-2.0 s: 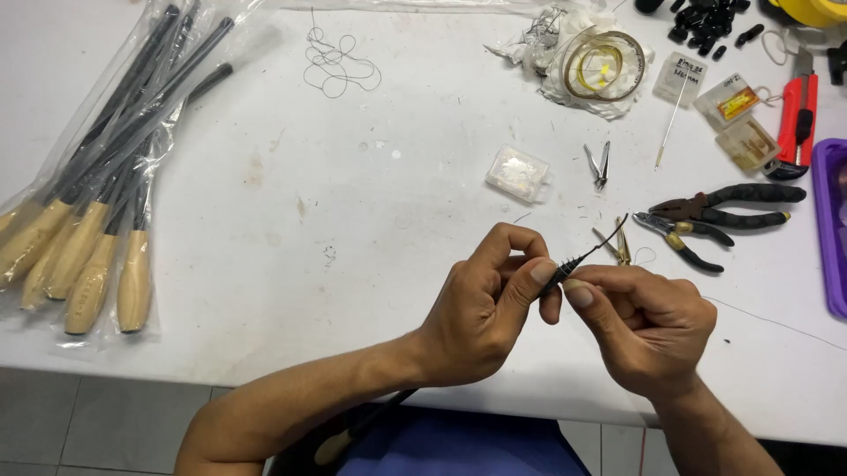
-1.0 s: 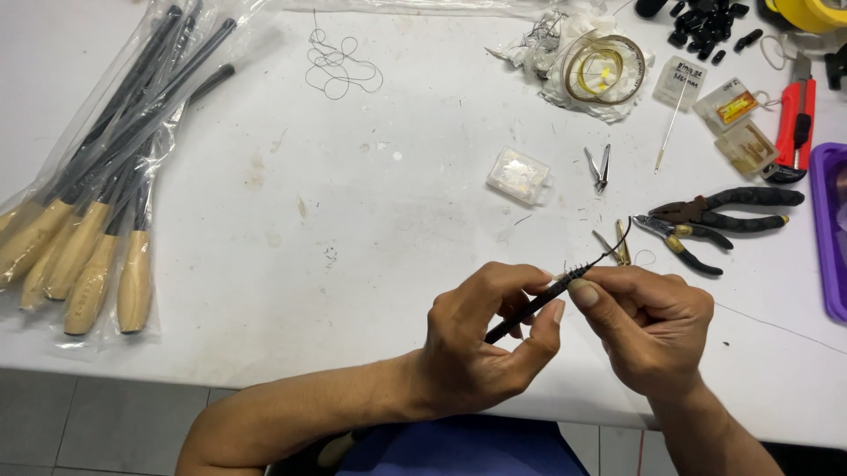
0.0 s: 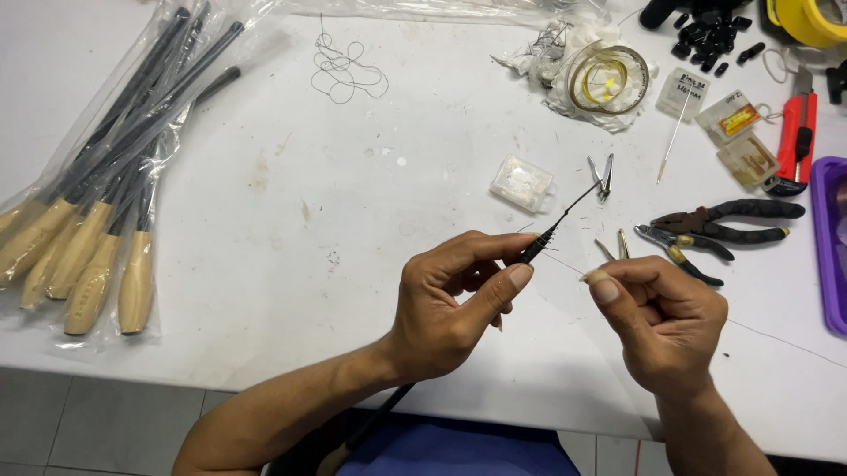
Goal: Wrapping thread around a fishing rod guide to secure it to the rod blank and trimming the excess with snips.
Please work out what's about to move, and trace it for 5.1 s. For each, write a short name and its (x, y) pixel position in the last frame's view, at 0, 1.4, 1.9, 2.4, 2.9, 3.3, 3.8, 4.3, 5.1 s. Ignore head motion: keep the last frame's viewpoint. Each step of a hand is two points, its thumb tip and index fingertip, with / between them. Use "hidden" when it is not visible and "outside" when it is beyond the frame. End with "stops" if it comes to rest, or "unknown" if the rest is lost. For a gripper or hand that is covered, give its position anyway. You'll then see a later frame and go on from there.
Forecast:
left hand: (522, 276)/(535, 242) (519, 277)/(531, 246) (512, 268)/(541, 253) (514, 270)/(535, 264) (521, 279)/(516, 269) (523, 282)/(532, 258) (520, 278)/(521, 269) (523, 282)/(519, 270) (514, 268)/(543, 265)

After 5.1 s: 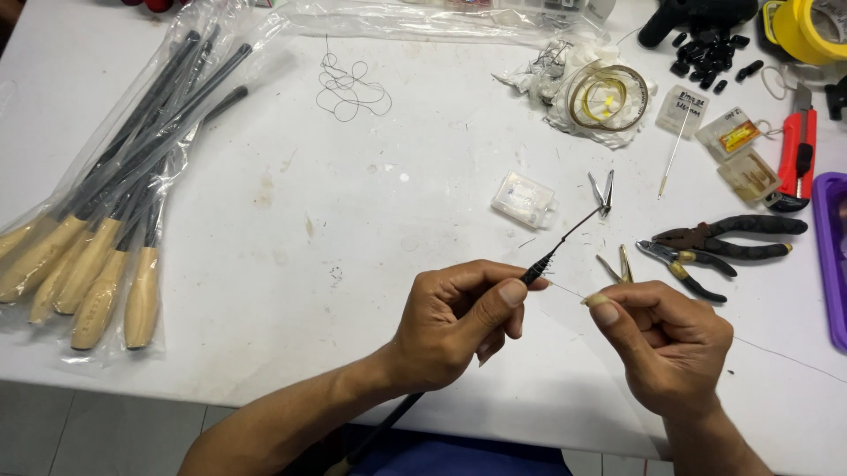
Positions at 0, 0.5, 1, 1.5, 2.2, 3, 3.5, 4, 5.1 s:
black fishing rod with wooden handle: (529, 275) (536, 284) (511, 299) (501, 288) (494, 283) (492, 288) stops
thin black wrapping thread: (572, 292) (569, 298) (561, 300) (579, 282) (584, 313) (578, 314) (798, 389) (796, 388) (788, 388)
gold nail clipper: (619, 267) (619, 267) (619, 267) (619, 267) (615, 263) (594, 269) (540, 267) (538, 265) (548, 279)
left hand: (516, 288)/(545, 284) (525, 299)/(546, 292) (543, 305)/(535, 290) (529, 295)/(528, 296) (521, 288)/(519, 292) (523, 283)/(521, 290) (517, 283)/(519, 282) (516, 283)/(519, 280) (523, 289)/(531, 287)
right hand: (602, 303)/(600, 301) (597, 307)/(595, 303) (584, 307)/(580, 310) (634, 242)/(616, 225) (606, 262)/(625, 237) (597, 286)/(632, 219) (548, 299)/(586, 244) (543, 297)/(583, 238) (555, 301)/(602, 258)

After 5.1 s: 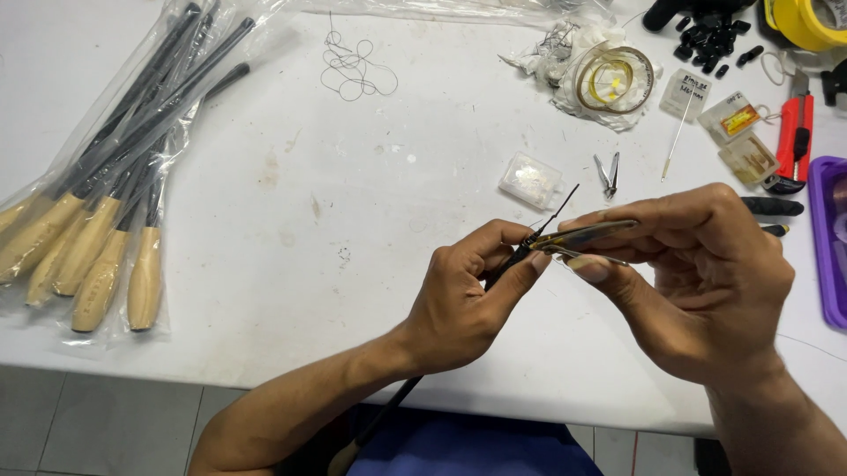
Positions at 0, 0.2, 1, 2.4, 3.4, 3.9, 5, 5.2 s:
black fishing rod with wooden handle: (506, 264) (510, 262) (510, 261) (511, 261) (504, 253) (505, 254) (516, 250) (521, 239)
thin black wrapping thread: (807, 344) (810, 343) (768, 326) (750, 315) (599, 281) (594, 281) (558, 256) (565, 252)
gold nail clipper: (580, 239) (589, 247) (580, 267) (564, 276) (648, 204) hidden (636, 224) (636, 224)
left hand: (542, 259)/(548, 258) (545, 260)/(552, 257) (545, 260)/(550, 259) (541, 260)/(547, 258) (536, 251)/(531, 261) (538, 252)/(533, 262) (538, 261)/(507, 256) (536, 257)/(512, 254)
right hand: (575, 269)/(625, 223) (589, 274)/(640, 235) (574, 301)/(638, 269) (561, 311)/(613, 285) (633, 218)/(662, 188) (594, 230)/(600, 194) (585, 267)/(580, 278) (597, 264)/(594, 274)

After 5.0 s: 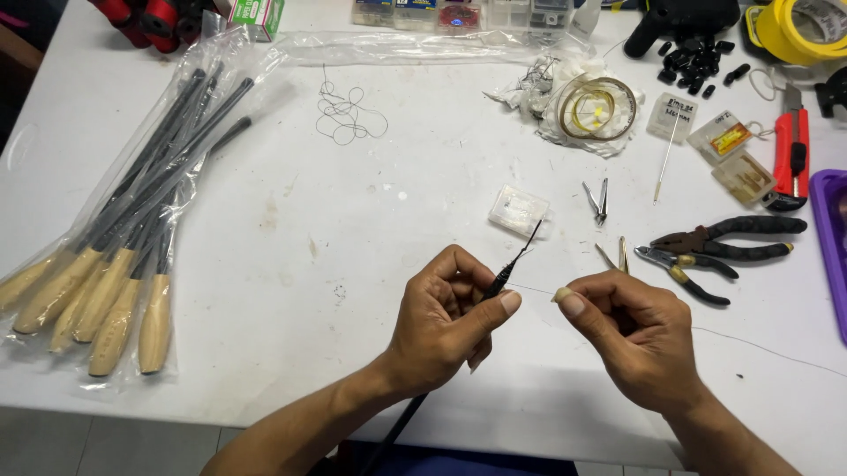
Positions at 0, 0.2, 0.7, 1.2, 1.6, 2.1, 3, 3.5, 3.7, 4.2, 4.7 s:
black fishing rod with wooden handle: (494, 288) (496, 278) (492, 282) (500, 262) (510, 276) (510, 284) (530, 306) (512, 329) (505, 312) (505, 279) (499, 275)
thin black wrapping thread: (540, 291) (548, 286) (551, 284) (555, 279) (557, 286) (556, 287) (583, 292) (573, 329) (541, 339) (567, 297) (569, 288)
left hand: (514, 299)/(486, 294) (511, 296)/(490, 293) (515, 300)/(498, 273) (494, 275)/(515, 282) (506, 293)/(512, 297) (511, 302)/(516, 282) (529, 326)/(539, 296) (536, 323)/(541, 297) (527, 312)/(525, 283) (499, 297)/(508, 271) (497, 292)/(496, 293)
right hand: (566, 301)/(563, 312) (580, 297)/(578, 307) (581, 296)/(577, 306) (593, 290)/(588, 298) (592, 297)/(587, 304) (590, 297)/(585, 302) (624, 281)/(607, 291) (611, 350)/(596, 340) (556, 373)/(547, 361) (611, 315)/(610, 305) (612, 299)/(612, 292)

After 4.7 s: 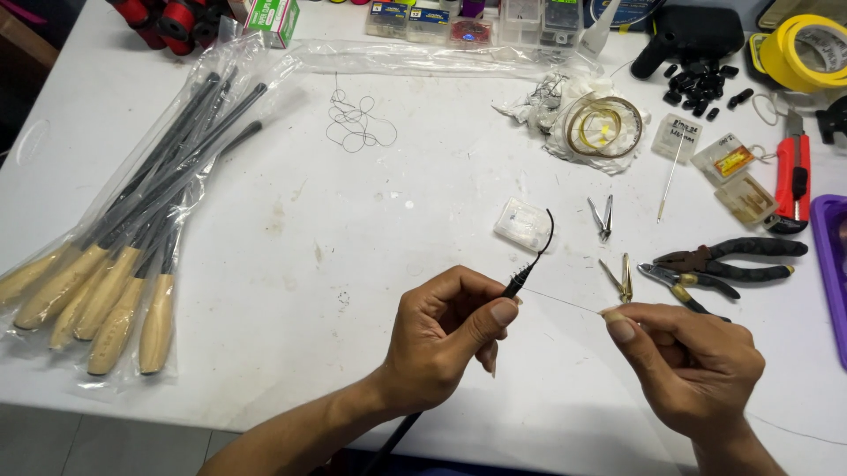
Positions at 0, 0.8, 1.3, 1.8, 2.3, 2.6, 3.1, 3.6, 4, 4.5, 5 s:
black fishing rod with wooden handle: (510, 291) (513, 296) (491, 326) (501, 307) (509, 298) (509, 285) (503, 295) (509, 289) (500, 297) stops
left hand: (507, 308)/(506, 309) (516, 317)/(521, 305) (511, 313)/(514, 289) (510, 306)/(516, 284) (512, 316)/(514, 283) (505, 304)/(504, 282) (515, 315)/(492, 303) (507, 308)/(504, 307) (515, 317)/(496, 303) (515, 320)/(508, 296) (514, 317)/(506, 299)
right hand: (620, 318)/(620, 312) (618, 321)/(615, 316) (618, 326)/(618, 319) (630, 332)/(632, 322) (607, 335)/(607, 327) (606, 326)/(607, 316) (602, 327)/(604, 315) (613, 325)/(615, 317) (614, 322)/(615, 312) (618, 321)/(619, 314) (621, 321)/(624, 311)

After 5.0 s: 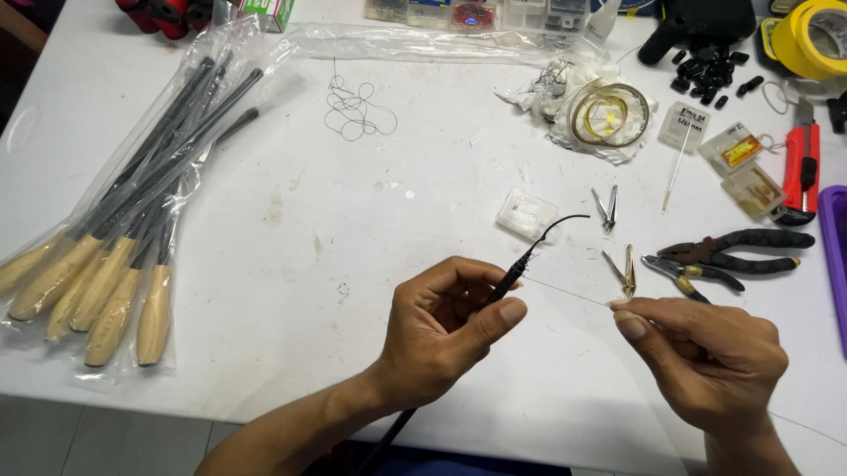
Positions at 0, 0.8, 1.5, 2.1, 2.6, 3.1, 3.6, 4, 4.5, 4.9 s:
black fishing rod with wooden handle: (502, 288) (510, 276) (492, 290) (502, 270) (485, 271) (484, 274) (505, 272) (512, 279) (511, 286) (509, 301)
thin black wrapping thread: (582, 297) (582, 296) (583, 294) (583, 294) (589, 291) (602, 300) (592, 296) (589, 299) (589, 302) (586, 307)
left hand: (517, 310)/(509, 291) (497, 289)/(523, 297) (515, 307)/(492, 294) (493, 288)/(504, 299) (503, 287)/(483, 279) (507, 288)/(477, 282) (494, 291)/(517, 298) (506, 299)/(510, 314) (513, 309)/(497, 310) (526, 320)/(510, 299)
right hand: (626, 314)/(630, 304) (625, 314)/(628, 304) (626, 313)/(631, 303) (630, 313)/(633, 303) (644, 315)/(650, 302) (666, 326)/(675, 313) (636, 314)/(650, 301) (632, 315)/(646, 302) (628, 317)/(639, 304) (622, 320)/(632, 308)

